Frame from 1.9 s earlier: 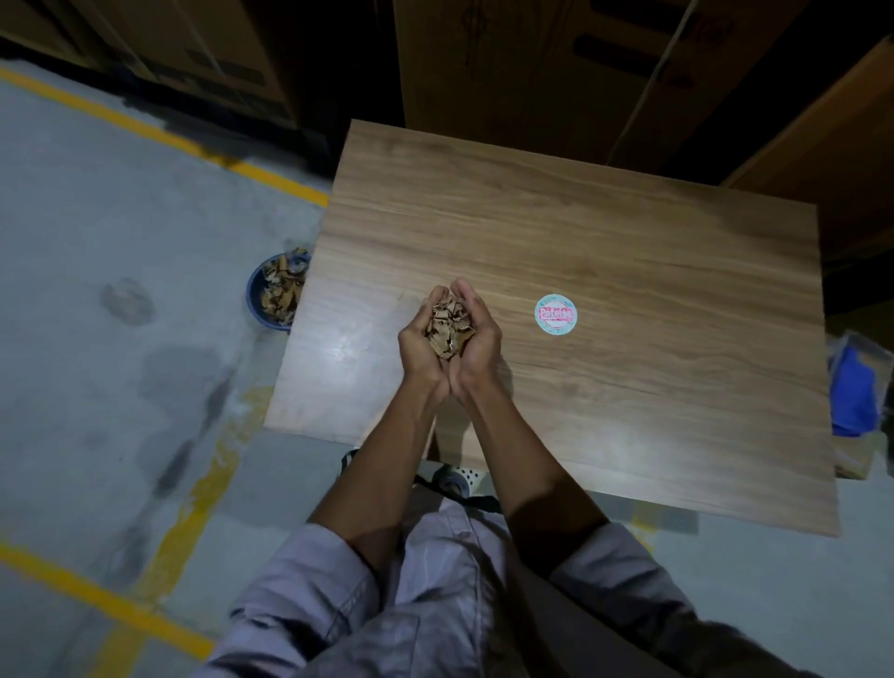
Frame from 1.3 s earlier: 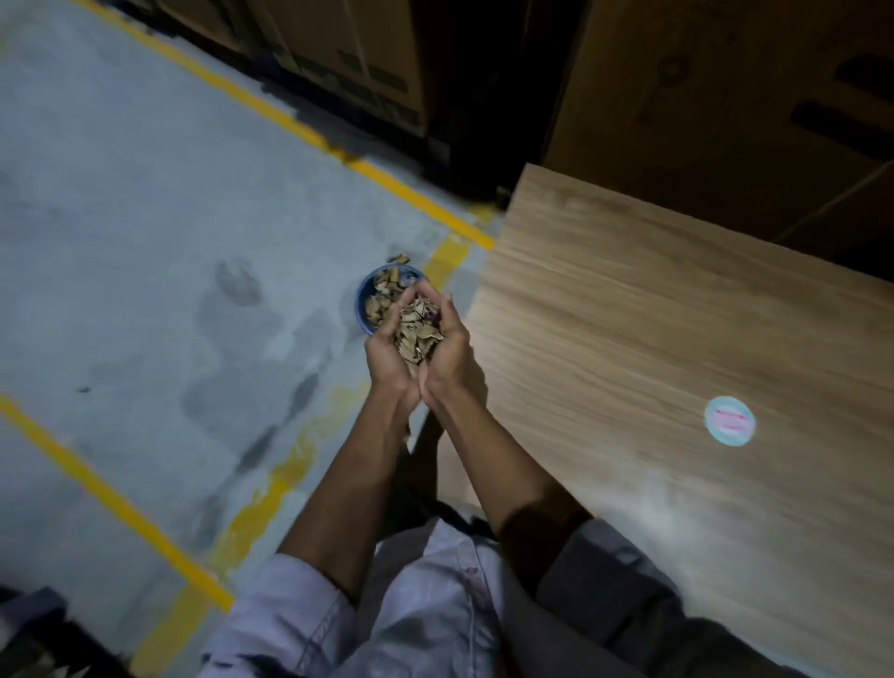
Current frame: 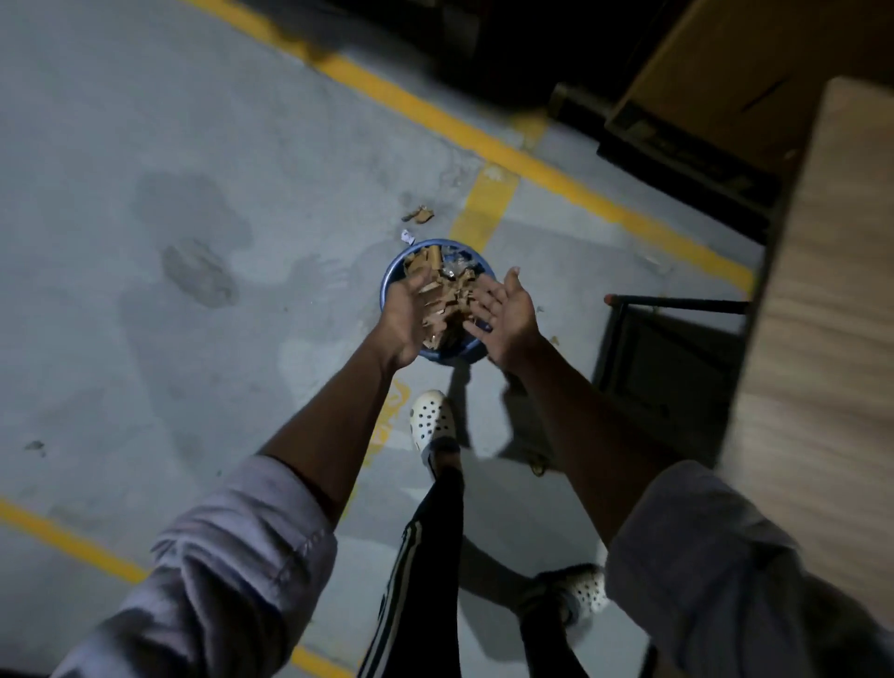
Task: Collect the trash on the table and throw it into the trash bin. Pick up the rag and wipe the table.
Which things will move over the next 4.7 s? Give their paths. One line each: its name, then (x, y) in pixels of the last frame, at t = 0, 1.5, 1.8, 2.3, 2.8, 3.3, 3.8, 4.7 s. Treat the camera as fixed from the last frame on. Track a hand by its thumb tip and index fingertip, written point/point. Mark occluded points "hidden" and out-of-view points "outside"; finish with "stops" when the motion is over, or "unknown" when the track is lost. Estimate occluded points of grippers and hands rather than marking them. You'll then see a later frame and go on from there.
left hand: (432, 268)/(450, 279) outside outside outside outside outside outside outside
right hand: (510, 271)/(478, 282) outside outside outside outside outside outside outside

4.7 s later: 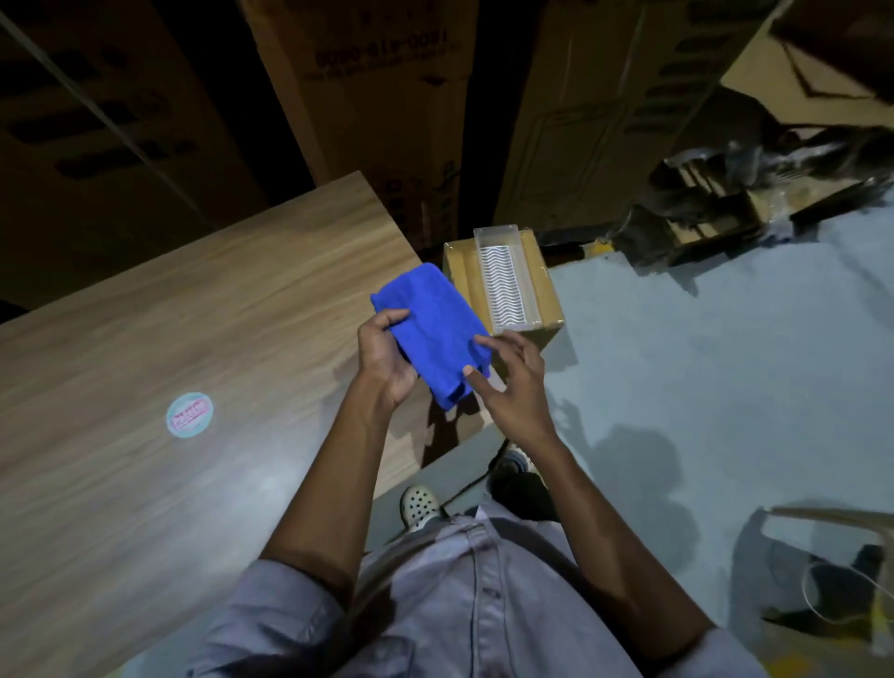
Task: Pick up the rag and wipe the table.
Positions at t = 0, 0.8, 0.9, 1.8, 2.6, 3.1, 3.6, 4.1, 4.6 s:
blue rag: (434, 330) (485, 442) (486, 445) (452, 385) (452, 390) (463, 377) (451, 388) (451, 383) (443, 358)
left hand: (411, 317)/(427, 305) (475, 415)/(490, 419) (473, 420)/(487, 423) (398, 423)/(370, 392) (360, 395)/(340, 377) (356, 395)/(339, 381) (341, 381)/(325, 362) (332, 365)/(325, 351) (300, 331)/(292, 314)
right hand: (467, 369)/(474, 342) (479, 454)/(488, 400) (485, 452)/(488, 402) (436, 406)/(430, 367) (424, 410)/(424, 371) (434, 374)/(461, 349) (420, 382)/(448, 354) (414, 377)/(438, 352) (408, 350)/(429, 328)

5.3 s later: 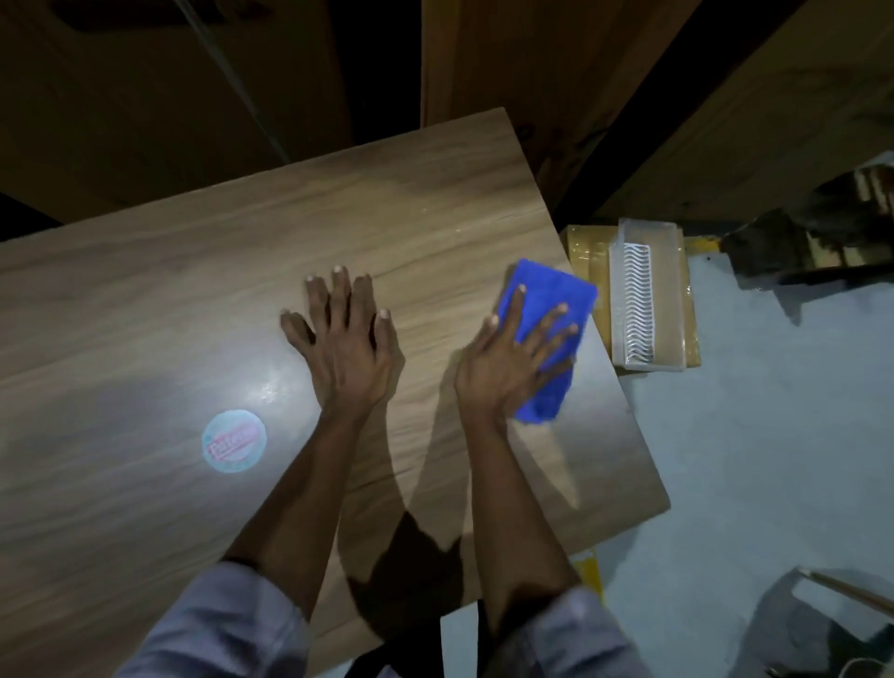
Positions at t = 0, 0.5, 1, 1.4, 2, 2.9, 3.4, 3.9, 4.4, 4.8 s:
blue rag: (542, 338) (535, 264) (490, 249) (348, 196) (331, 213) (439, 299) (442, 379) (451, 501) (428, 604) (357, 586)
left hand: (377, 313)/(359, 279) (333, 281)/(335, 263) (346, 258)/(331, 232) (331, 254)/(298, 222) (295, 278)/(279, 254) (306, 391)/(284, 356) (304, 460)/(286, 418) (337, 536)/(315, 489) (316, 594)/(288, 547) (286, 604)/(264, 556)
right hand: (502, 318)/(532, 292) (504, 257)/(521, 231) (461, 256)/(476, 220) (352, 225)/(325, 189) (332, 244)/(298, 213) (431, 319)/(417, 275) (445, 396)/(431, 360) (471, 523)/(446, 487) (448, 633)/(413, 598) (339, 615)/(328, 564)

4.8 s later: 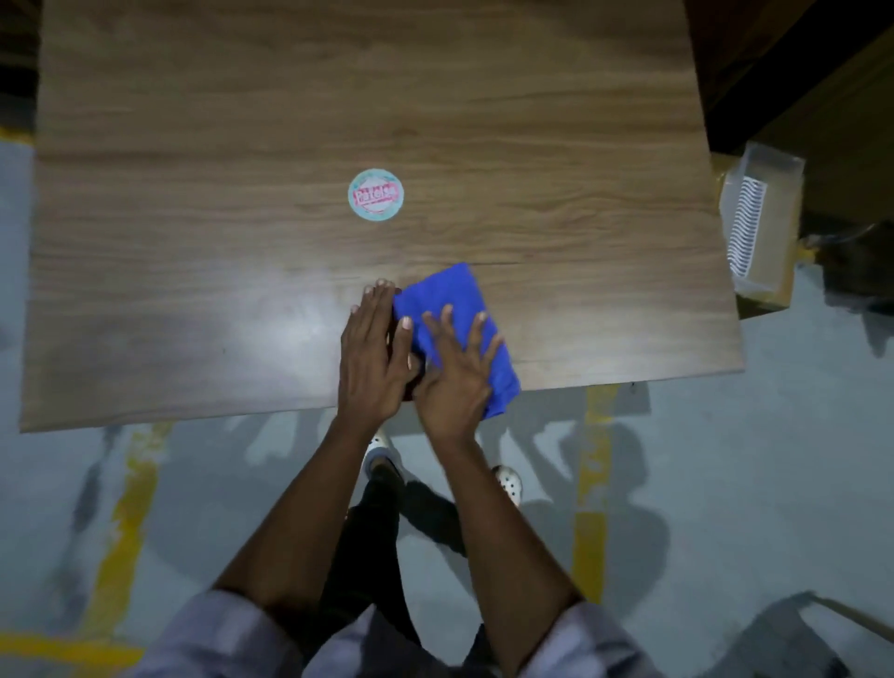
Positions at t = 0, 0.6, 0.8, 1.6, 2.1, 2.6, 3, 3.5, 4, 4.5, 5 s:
blue rag: (457, 337) (390, 253) (323, 230) (427, 87) (415, 85) (303, 47) (336, 19) (335, 89) (329, 158) (362, 203) (360, 256)
left hand: (403, 319)/(387, 287) (329, 259)/(325, 237) (279, 211)/(282, 194) (326, 138)/(334, 126) (317, 104)/(320, 78) (284, 101)/(273, 84) (247, 116)/(223, 81) (241, 186)/(216, 158) (213, 281)/(186, 241) (189, 276)/(186, 251) (197, 316)/(198, 291)
right hand: (437, 354)/(436, 313) (364, 260)/(385, 232) (331, 231)/(335, 209) (426, 115)/(443, 83) (396, 110)/(400, 62) (292, 83)/(270, 43) (317, 51)/(308, 5) (324, 121)/(300, 78) (307, 186)/(297, 146) (359, 231)/(333, 187) (358, 299)/(345, 245)

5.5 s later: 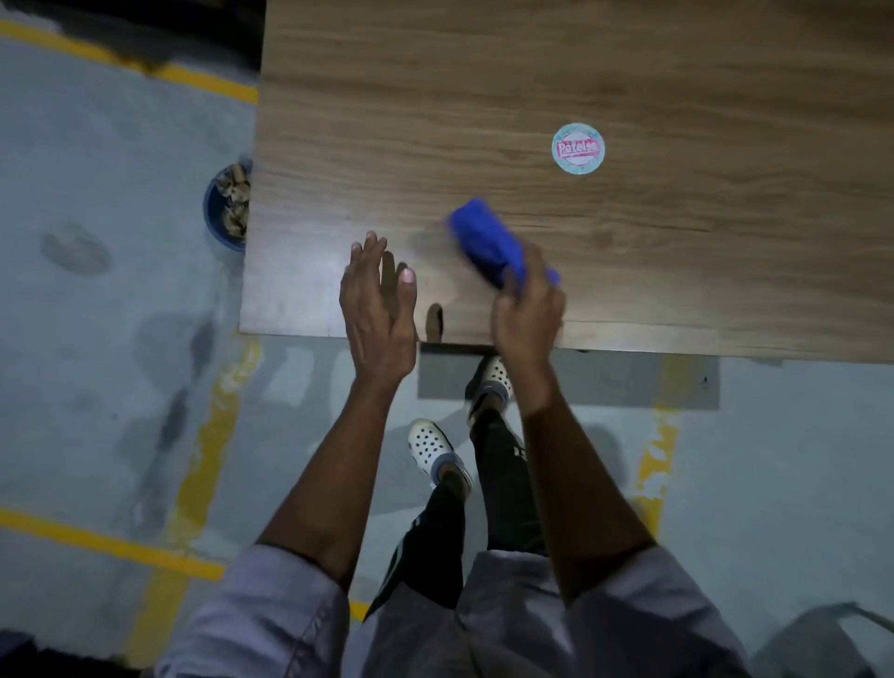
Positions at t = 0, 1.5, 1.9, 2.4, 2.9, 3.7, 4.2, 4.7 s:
blue rag: (501, 252) (375, 266) (387, 215) (303, 265) (335, 262) (312, 173) (293, 106) (302, 46)
left hand: (402, 269)/(385, 242) (290, 256)/(284, 238) (259, 232)/(257, 217) (249, 234)/(243, 203) (298, 228)/(277, 184) (277, 98)/(253, 88) (275, 51)/(269, 55) (273, 27)/(262, 22)
right hand: (514, 280)/(520, 243) (367, 303)/(350, 253) (387, 257)/(368, 201) (270, 308)/(271, 269) (303, 250)/(339, 209) (301, 171)/(314, 116) (287, 107)/(289, 59) (286, 45)/(295, 0)

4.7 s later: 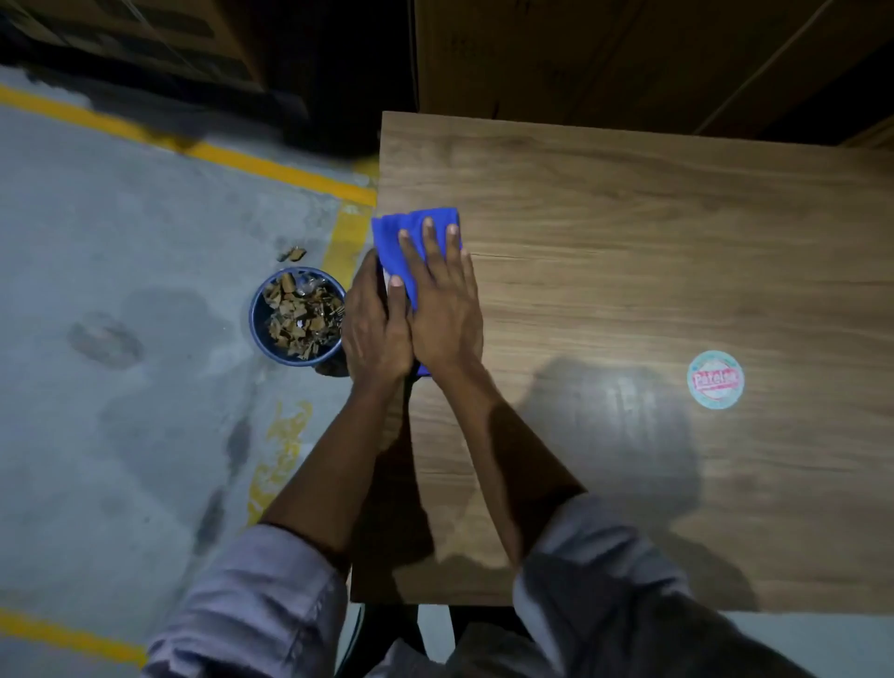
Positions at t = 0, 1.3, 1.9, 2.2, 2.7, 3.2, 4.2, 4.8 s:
blue rag: (419, 280) (473, 274) (490, 227) (486, 162) (385, 262) (549, 376) (657, 499) (752, 476)
left hand: (395, 276)/(374, 250) (370, 227)/(386, 252) (373, 219)/(387, 244) (368, 221)/(386, 244) (341, 241)/(364, 235) (388, 344)/(397, 325) (536, 548)/(502, 461) (601, 444)/(574, 394)
right hand: (403, 281)/(413, 232) (458, 279)/(462, 222) (504, 220)/(517, 185) (466, 148)/(486, 109) (370, 254)/(352, 222) (549, 366)/(547, 361) (614, 489)/(649, 452) (704, 477)/(734, 431)

